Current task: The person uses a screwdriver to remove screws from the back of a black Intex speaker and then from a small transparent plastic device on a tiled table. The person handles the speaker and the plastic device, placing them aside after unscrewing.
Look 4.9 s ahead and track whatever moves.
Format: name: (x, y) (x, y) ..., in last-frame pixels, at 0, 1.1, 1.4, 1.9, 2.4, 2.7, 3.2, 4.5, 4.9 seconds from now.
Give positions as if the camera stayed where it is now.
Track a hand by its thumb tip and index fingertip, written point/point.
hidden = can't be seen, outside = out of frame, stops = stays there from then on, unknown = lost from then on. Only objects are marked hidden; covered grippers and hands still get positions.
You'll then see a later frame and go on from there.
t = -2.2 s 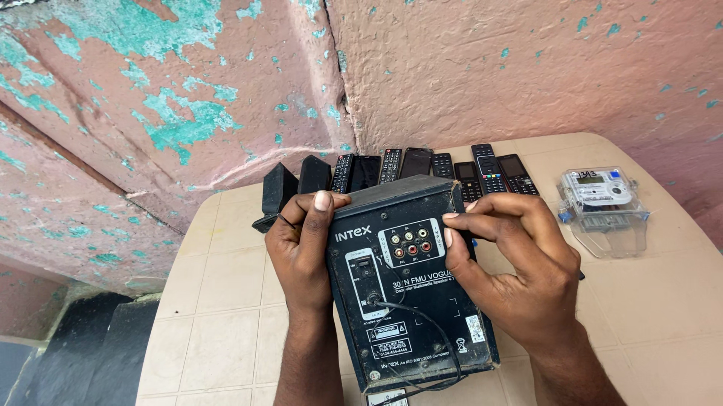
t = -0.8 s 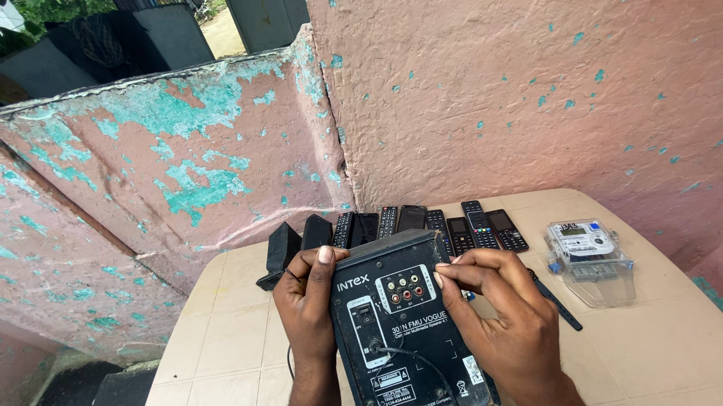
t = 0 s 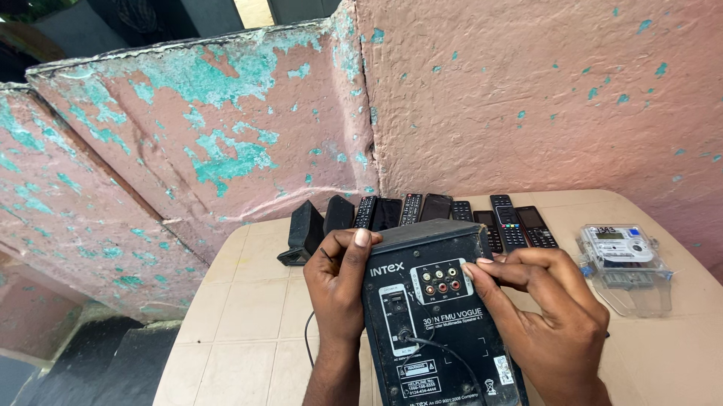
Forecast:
right hand: (477, 273)/(488, 256) (482, 283)/(486, 262) (481, 282)/(486, 260) (479, 276)/(484, 258) (477, 274)/(485, 259) (482, 279)/(489, 260) (481, 283)/(485, 263) (479, 280)/(482, 220) (522, 268)/(474, 204)

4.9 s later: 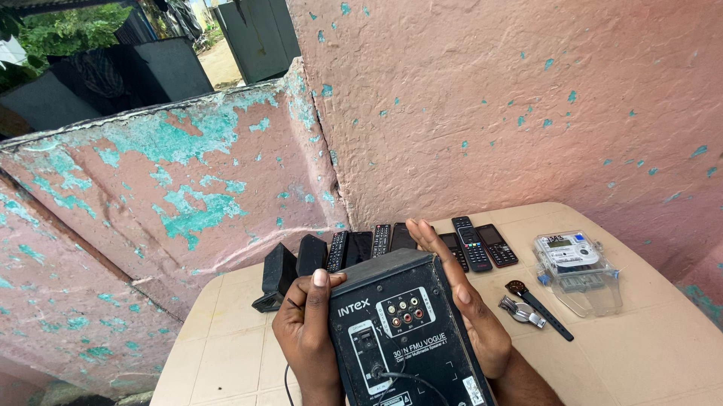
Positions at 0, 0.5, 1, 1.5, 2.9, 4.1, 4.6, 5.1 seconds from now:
black Intex speaker: (404, 336) (389, 339) (384, 338) (387, 343) (384, 341) (391, 339) (386, 341) (386, 341)
yellow-handled screwdriver: (296, 306) (283, 298) (262, 292) (279, 295) (296, 316) (315, 281) (337, 277) (330, 279)
left hand: (316, 274)/(335, 285) (297, 268)/(326, 280) (251, 284)/(265, 299) (274, 299)/(290, 304) (315, 305)/(305, 288) (336, 278)/(292, 236) (349, 286)/(331, 238) (352, 288)/(328, 276)
right hand: (461, 281)/(421, 230) (442, 275)/(407, 243) (434, 280)/(411, 249) (436, 278)/(412, 250) (428, 280)/(405, 252) (426, 280)/(403, 251) stops

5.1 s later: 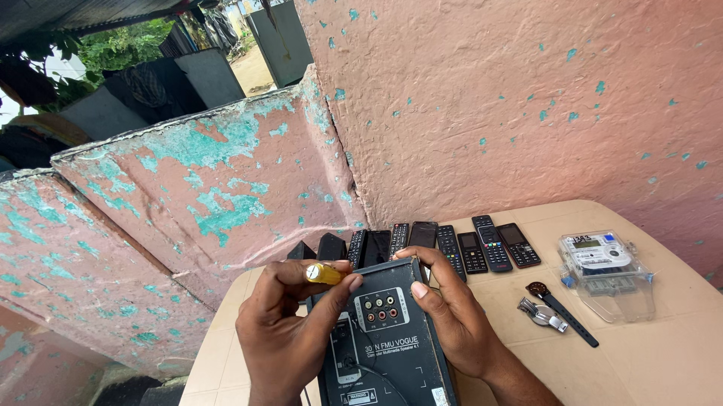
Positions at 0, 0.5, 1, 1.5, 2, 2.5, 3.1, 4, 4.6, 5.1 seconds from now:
black Intex speaker: (384, 338) (394, 329) (400, 334) (401, 328) (401, 329) (403, 335) (403, 330) (393, 343) (396, 341) (398, 328)
yellow-handled screwdriver: (329, 275) (349, 282) (388, 256) (386, 258) (391, 258) (412, 268) (417, 265) (410, 265) (422, 276) (420, 268)
left hand: (350, 285)/(327, 273) (366, 284)/(362, 263) (404, 274)/(400, 241) (401, 275)/(397, 241) (408, 275)/(404, 246) (421, 285)/(407, 226) (418, 283)/(406, 249) (414, 282)/(416, 248) (421, 291)/(423, 258) (411, 281)/(408, 246)
right hand: (420, 283)/(403, 256) (436, 269)/(420, 243) stops

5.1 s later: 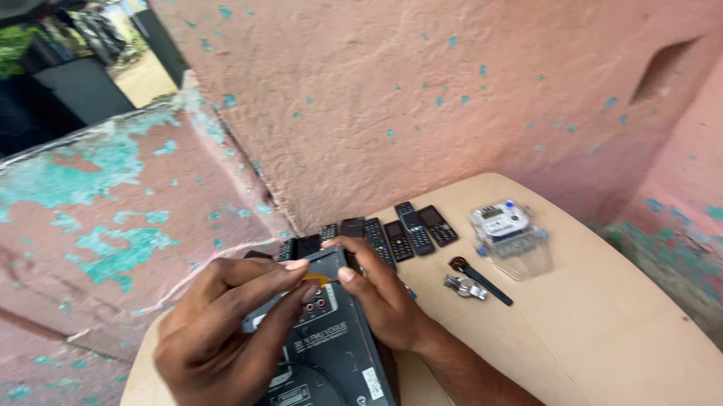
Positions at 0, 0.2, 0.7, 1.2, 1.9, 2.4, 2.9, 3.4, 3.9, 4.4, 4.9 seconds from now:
black Intex speaker: (322, 338) (326, 338) (321, 349) (306, 362) (314, 354) (315, 360) (318, 355) (314, 342) (322, 352) stops
yellow-handled screwdriver: (315, 279) (319, 278) (324, 286) (189, 326) (216, 310) (240, 301) (261, 281) (261, 262) (240, 248) (242, 252) (327, 331)
left hand: (311, 293)/(296, 259) (306, 297)/(294, 264) (310, 301)/(308, 270) (166, 324)/(131, 328) (202, 310)/(155, 317) (229, 299)/(182, 301) (259, 295)/(235, 273) (246, 280)/(222, 256) (267, 260)/(205, 224) (256, 264)/(195, 237) (287, 362)/(268, 341)
right hand: (346, 270)/(329, 245) (352, 266)/(334, 241) (351, 274)/(329, 249) (338, 296)/(316, 268) (346, 281)/(326, 256) (345, 283)/(326, 254) (350, 279)/(331, 253) (352, 264)/(337, 239) (345, 272)/(327, 249) stops

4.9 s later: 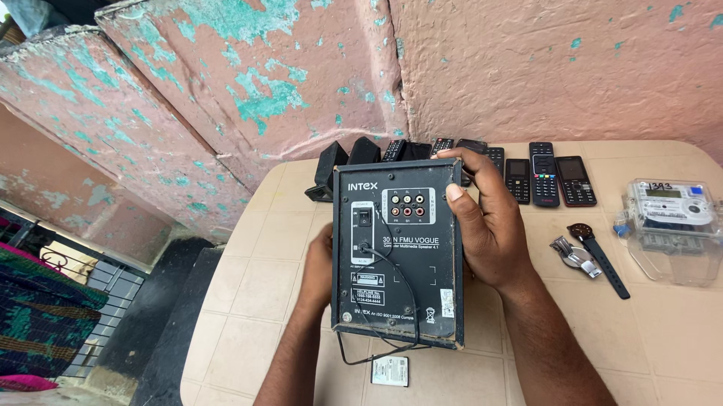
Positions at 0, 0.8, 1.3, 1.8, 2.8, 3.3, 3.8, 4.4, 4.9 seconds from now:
black Intex speaker: (399, 253) (398, 234) (384, 260) (392, 255) (218, 236) (216, 233) (227, 238) (231, 227) (231, 227)
yellow-handled screwdriver: (408, 235) (466, 366) (481, 297) stops
left hand: (359, 245)/(348, 221) (446, 385)/(460, 357) outside/(465, 394) (324, 282)/(344, 226) (168, 276)/(200, 259) (172, 263)/(200, 247) (197, 268)/(215, 254) (237, 249)/(231, 241) (486, 295)/(481, 271)
right hand: (455, 190)/(444, 158) (461, 192)/(462, 160) (438, 213)/(447, 172) (471, 229)/(431, 210) (253, 235)/(277, 199) (251, 224)/(272, 196) (252, 236)/(268, 204) (367, 268)/(361, 243) (585, 258)/(576, 253)

